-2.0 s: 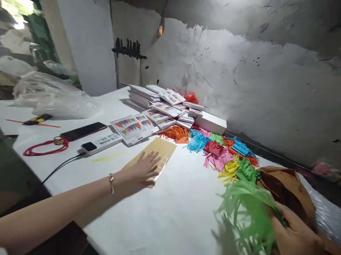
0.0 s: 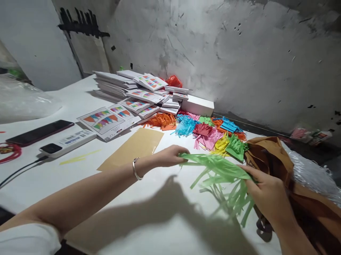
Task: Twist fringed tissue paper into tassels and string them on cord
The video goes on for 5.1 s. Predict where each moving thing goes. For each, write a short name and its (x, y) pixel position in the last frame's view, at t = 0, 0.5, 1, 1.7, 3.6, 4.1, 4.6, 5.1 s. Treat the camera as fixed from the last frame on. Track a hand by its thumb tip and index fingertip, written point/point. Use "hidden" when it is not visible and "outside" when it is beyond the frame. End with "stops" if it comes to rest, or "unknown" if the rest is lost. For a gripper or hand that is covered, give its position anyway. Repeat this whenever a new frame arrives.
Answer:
green fringed tissue paper: (218, 170) (189, 194) (196, 195) (200, 177) (184, 201) (182, 198) (185, 194) (183, 196)
left hand: (183, 160)/(188, 161) (156, 207)/(176, 185) (186, 201)/(191, 201) (177, 160)/(187, 158) unknown
right hand: (247, 177)/(237, 169) (196, 211)/(193, 199) (196, 219)/(203, 196) (220, 197)/(210, 188) (194, 197)/(193, 204) (191, 187)/(192, 193) (189, 200)/(183, 198) (192, 195)/(192, 203)

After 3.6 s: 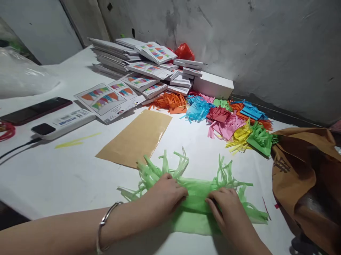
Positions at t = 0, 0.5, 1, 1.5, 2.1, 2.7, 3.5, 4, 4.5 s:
green fringed tissue paper: (196, 202) (194, 198) (198, 196) (195, 197) (192, 193) (194, 195) stops
right hand: (208, 199)/(207, 207) (205, 186)/(206, 193) (204, 205)/(195, 200) (207, 197)/(206, 205) (200, 196)/(195, 201) (206, 195)/(204, 201) (196, 199)/(192, 201) (207, 195)/(202, 198) (200, 198)/(193, 200)

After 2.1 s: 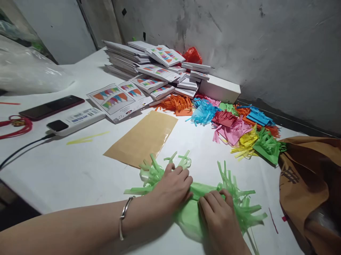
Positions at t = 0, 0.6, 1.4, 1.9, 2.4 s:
left hand: (190, 189)/(186, 191) (189, 195)/(183, 200) (190, 195)/(186, 201) stops
right hand: (205, 202)/(199, 207) (210, 201)/(208, 208) (201, 205)/(196, 206) (211, 201)/(206, 204) (204, 204)/(197, 206)

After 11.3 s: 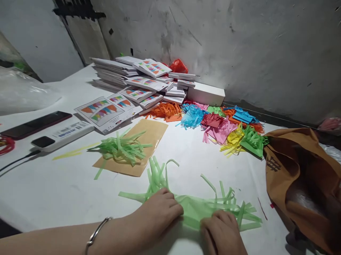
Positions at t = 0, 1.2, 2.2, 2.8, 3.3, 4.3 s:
left hand: (177, 213)/(175, 222) (182, 219)/(183, 209) (181, 194)/(173, 200) (181, 205)/(179, 210) (179, 202)/(176, 205) (181, 205)/(179, 209)

